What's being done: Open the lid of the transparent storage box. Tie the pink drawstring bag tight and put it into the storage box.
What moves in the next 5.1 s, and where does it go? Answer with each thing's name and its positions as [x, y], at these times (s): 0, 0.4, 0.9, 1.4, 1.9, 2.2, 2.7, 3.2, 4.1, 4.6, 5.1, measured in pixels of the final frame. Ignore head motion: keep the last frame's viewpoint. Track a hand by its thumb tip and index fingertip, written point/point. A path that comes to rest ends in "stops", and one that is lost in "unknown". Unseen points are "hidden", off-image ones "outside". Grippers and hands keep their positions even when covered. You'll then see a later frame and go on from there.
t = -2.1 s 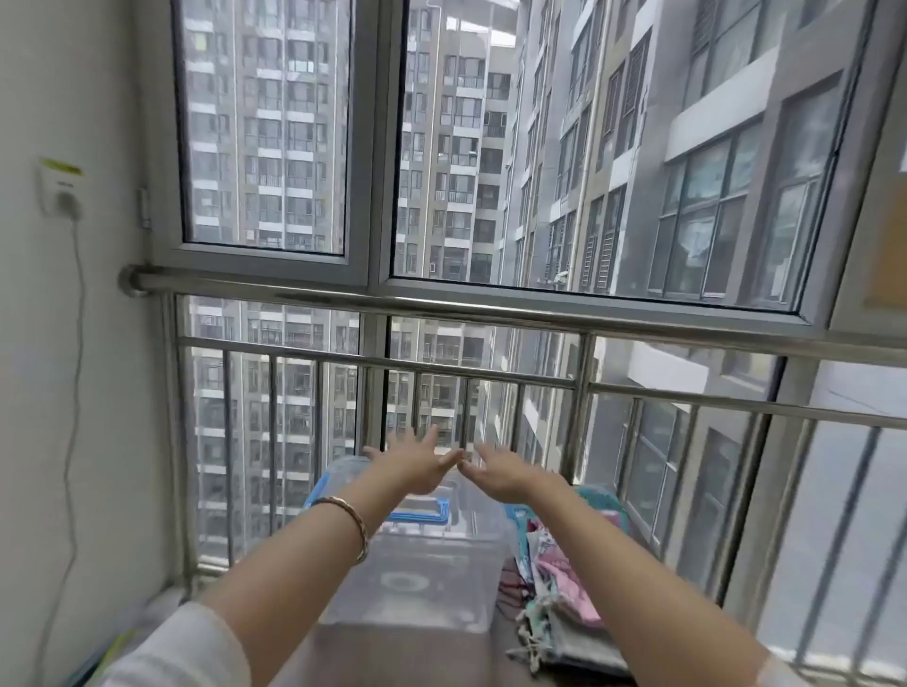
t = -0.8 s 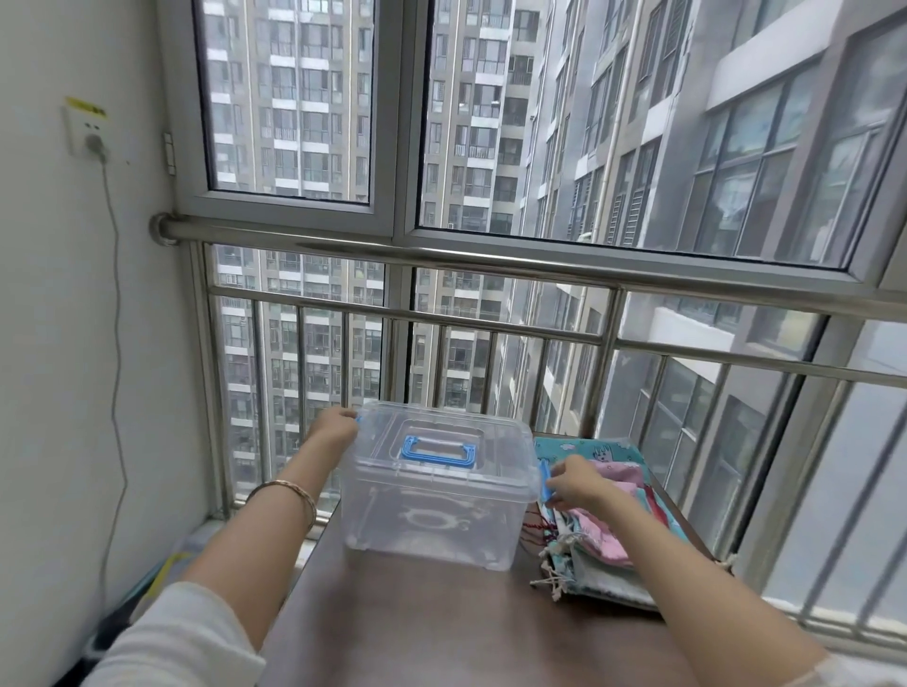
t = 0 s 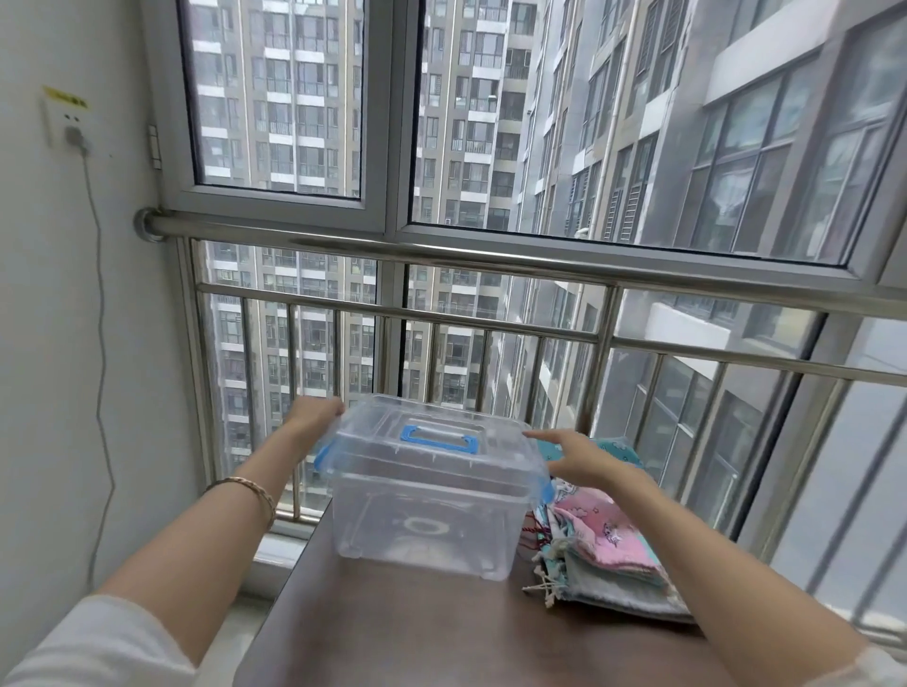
transparent box lid with blue handle: [439, 436] [470, 368] [468, 337] [439, 401] [435, 454] stops
pink unicorn drawstring bag: [607, 534] [607, 534] [607, 534] [607, 534] [607, 534] [607, 534] [607, 534] [607, 534] [633, 495] [586, 528] [545, 564]
left hand: [340, 416]/[341, 430] [340, 348]/[371, 376] [369, 321]/[379, 331] [338, 366]/[357, 414] [341, 400]/[358, 424] [337, 398]/[355, 456] [402, 357]/[414, 371] [589, 441]/[592, 450] [593, 468]/[600, 466] [571, 480]/[569, 478] [475, 507]/[480, 517]
right hand: [529, 472]/[518, 432] [554, 376]/[545, 383] [537, 350]/[555, 343] [519, 397]/[506, 434] [515, 419]/[496, 467] [520, 423]/[497, 466] [554, 417]/[537, 450] [591, 486]/[585, 500] [679, 468]/[666, 469] [651, 483]/[631, 469] [613, 522]/[610, 535]

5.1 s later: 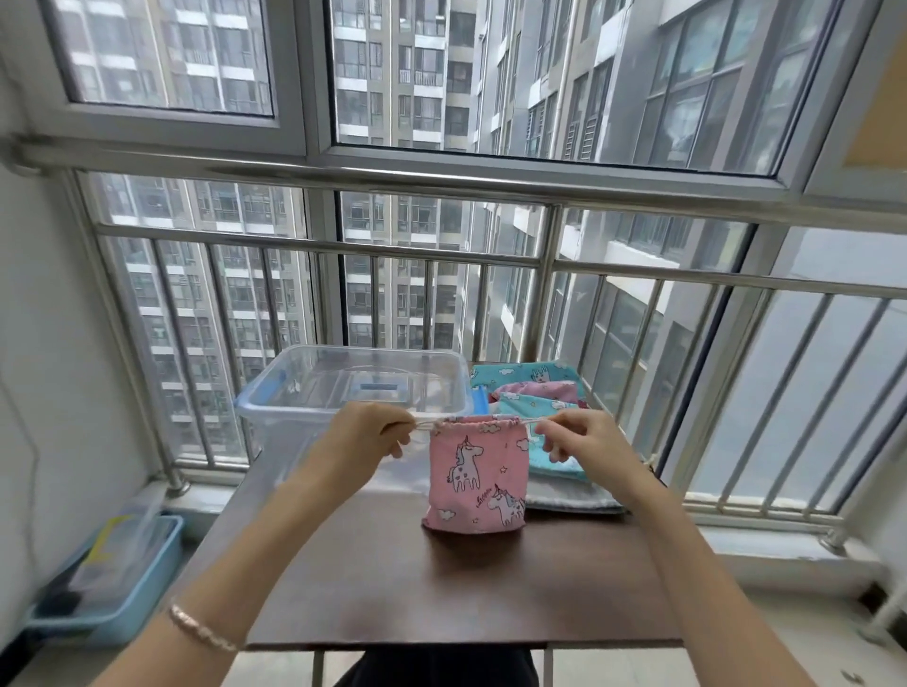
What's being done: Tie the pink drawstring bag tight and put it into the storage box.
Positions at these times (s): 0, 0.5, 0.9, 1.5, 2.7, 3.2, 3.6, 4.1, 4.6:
pink unicorn drawstring bag: [478, 475] [469, 483] [468, 494] [470, 497] [467, 499] [466, 498] [470, 494] [467, 509] [470, 508]
left hand: [403, 426]/[409, 436] [415, 374]/[432, 374] [476, 404]/[479, 369] [479, 408]/[480, 416] [475, 417]/[470, 430] [483, 416]/[474, 439] [445, 430]/[445, 438] [467, 407]/[472, 403] [485, 432]/[482, 435]
right hand: [541, 428]/[538, 441] [543, 382]/[523, 379] [468, 429]/[464, 435] [477, 408]/[470, 414] [464, 445]/[463, 441] [487, 397]/[470, 425] [519, 397]/[501, 403] [455, 446]/[444, 464] [476, 430]/[477, 438]

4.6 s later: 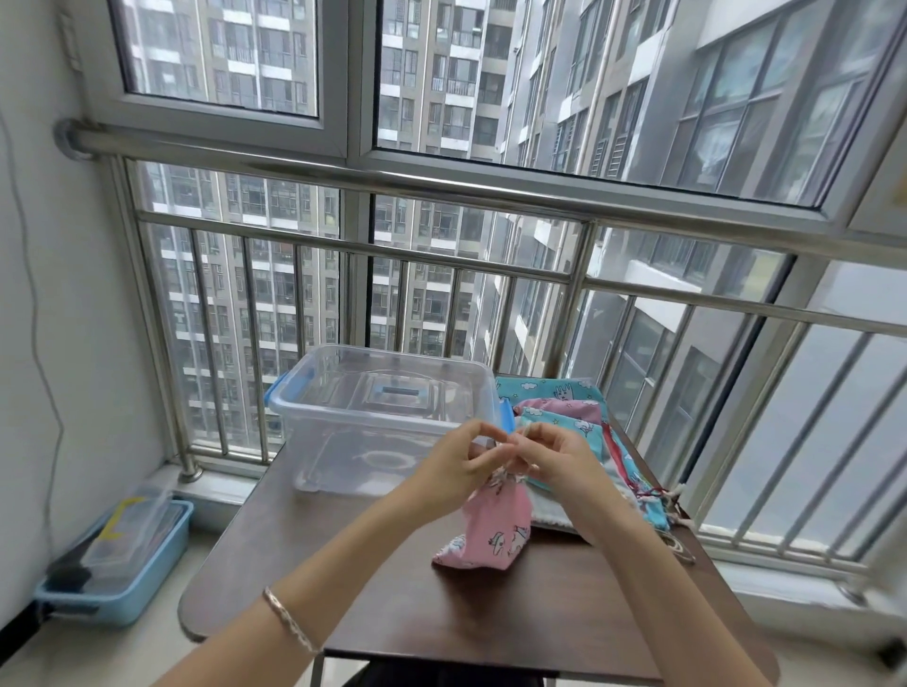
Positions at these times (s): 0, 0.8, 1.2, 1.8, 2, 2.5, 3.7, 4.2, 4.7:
left hand: [516, 448]/[512, 450] [508, 456]/[504, 471] [508, 450]/[502, 466] [505, 449]/[498, 464] [496, 450]/[494, 459] [497, 442]/[496, 446] [511, 453]/[528, 443] [508, 450]/[522, 437] [502, 467]/[485, 438]
right hand: [506, 445]/[506, 453] [508, 465]/[495, 459] [505, 466]/[498, 462] [494, 451]/[497, 454] [510, 451]/[511, 457] [504, 442]/[512, 474] [509, 472]/[511, 478] [506, 471]/[496, 474] [497, 464]/[485, 459]

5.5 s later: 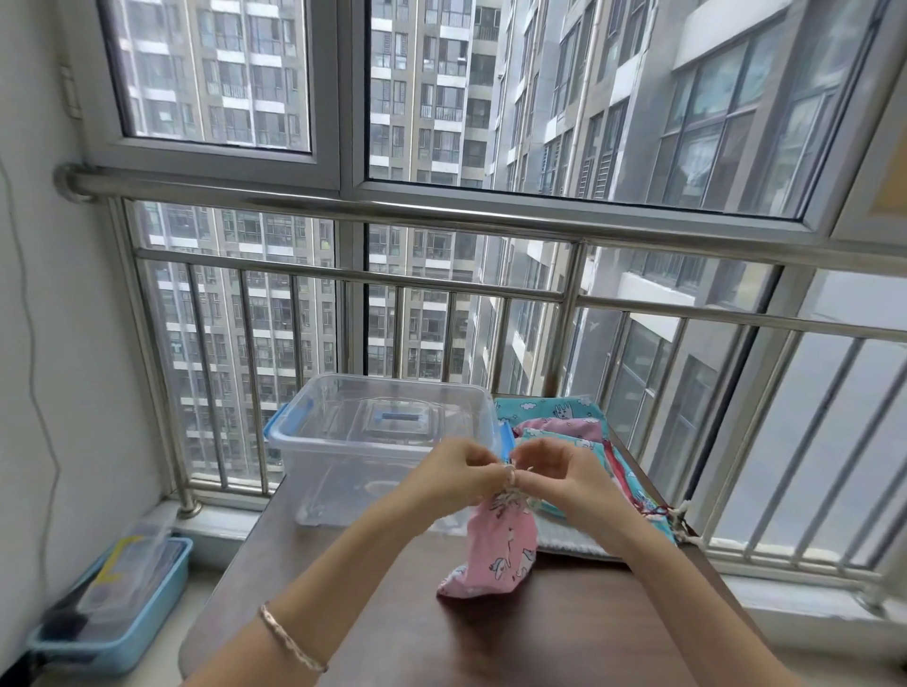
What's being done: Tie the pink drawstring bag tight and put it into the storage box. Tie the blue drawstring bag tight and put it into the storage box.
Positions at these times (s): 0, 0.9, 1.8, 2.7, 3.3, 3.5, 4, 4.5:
pink unicorn drawstring bag: [497, 548] [504, 553] [510, 392] [400, 461] [428, 503] stops
blue unicorn drawstring bag: [578, 453] [578, 453] [578, 453] [578, 453] [578, 453] [578, 453] [605, 486] [675, 452]
left hand: [512, 470]/[511, 488] [507, 484]/[509, 500] [499, 407]/[518, 415] [381, 447]/[371, 449] [478, 382]/[479, 394] [546, 422]/[549, 432] [530, 490]/[542, 485] [573, 349]/[578, 365]
right hand: [508, 479]/[511, 465] [533, 485]/[530, 468] [553, 379]/[554, 363] [441, 447]/[443, 448] [496, 379]/[473, 378] [572, 419]/[547, 418] [616, 525]/[593, 510] [644, 378]/[626, 376]

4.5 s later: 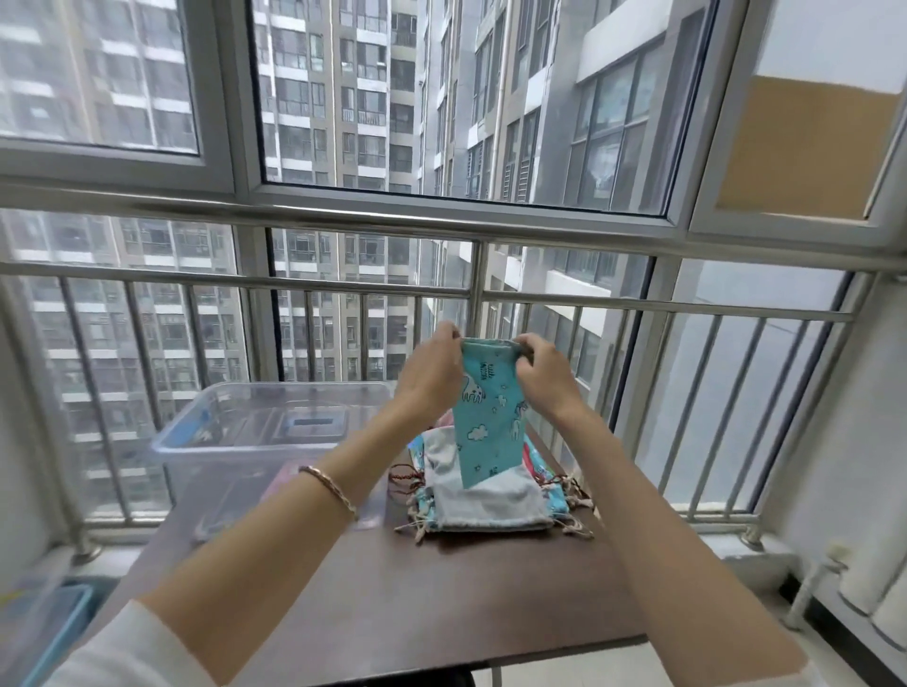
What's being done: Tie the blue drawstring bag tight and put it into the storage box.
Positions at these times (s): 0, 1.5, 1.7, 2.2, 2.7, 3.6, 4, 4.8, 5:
blue unicorn drawstring bag: [490, 411] [361, 523] [359, 526] [382, 518] [356, 507] [346, 542] [367, 506] [347, 526] [344, 521]
left hand: [453, 338]/[459, 352] [383, 416]/[400, 407] [389, 414]/[399, 390] [396, 437]/[390, 458] [386, 433]/[382, 460] [383, 429]/[375, 453] [381, 430]/[383, 454] [378, 424]/[379, 420] [381, 419]/[391, 413]
right hand: [521, 359]/[505, 359] [376, 450]/[359, 452] [367, 438]/[362, 461] [378, 409]/[380, 423] [387, 439]/[370, 434] [370, 458]/[376, 437] [409, 400]/[381, 417] [373, 460]/[357, 470] [368, 433]/[367, 469]

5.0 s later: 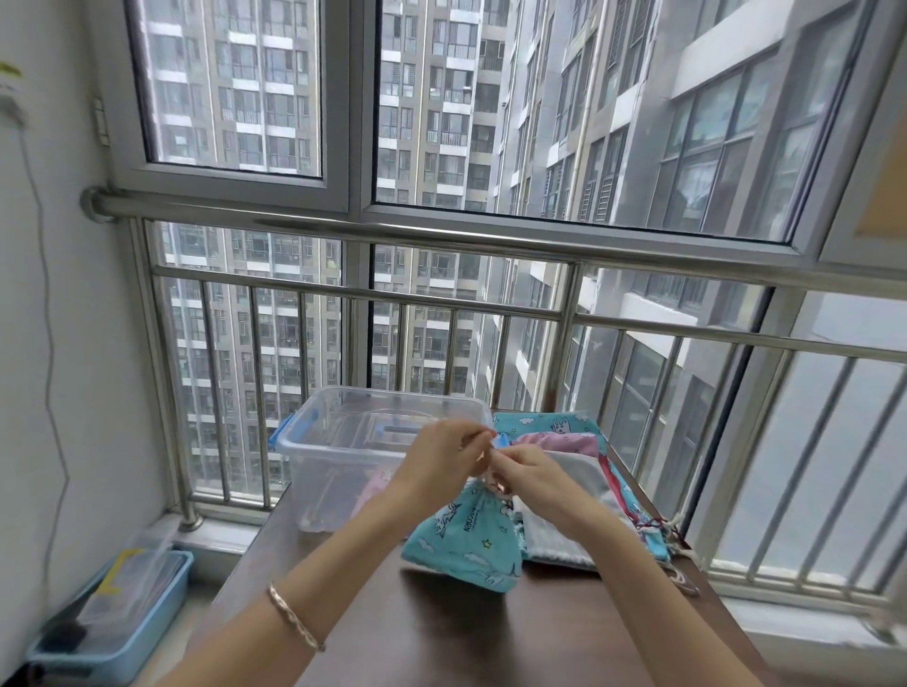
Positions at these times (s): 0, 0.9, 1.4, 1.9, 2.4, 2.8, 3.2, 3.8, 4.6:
blue unicorn drawstring bag: [468, 540] [477, 533] [469, 553] [478, 556] [485, 548] [473, 545] [478, 546] [481, 556] [481, 564]
left hand: [492, 439]/[499, 433] [450, 471]/[468, 460] [501, 478]/[498, 492] [498, 474]/[490, 494] [499, 470]/[492, 484] [498, 462]/[492, 483] [503, 458]/[494, 481] [484, 475]/[490, 481] [490, 474]/[486, 465]
right hand: [476, 451]/[475, 487] [498, 448]/[493, 460] [492, 461]/[487, 472] [490, 479]/[484, 471] [504, 474]/[509, 454] [498, 470]/[515, 467] [498, 462]/[500, 477] [510, 477]/[513, 499] [486, 485]/[487, 500]

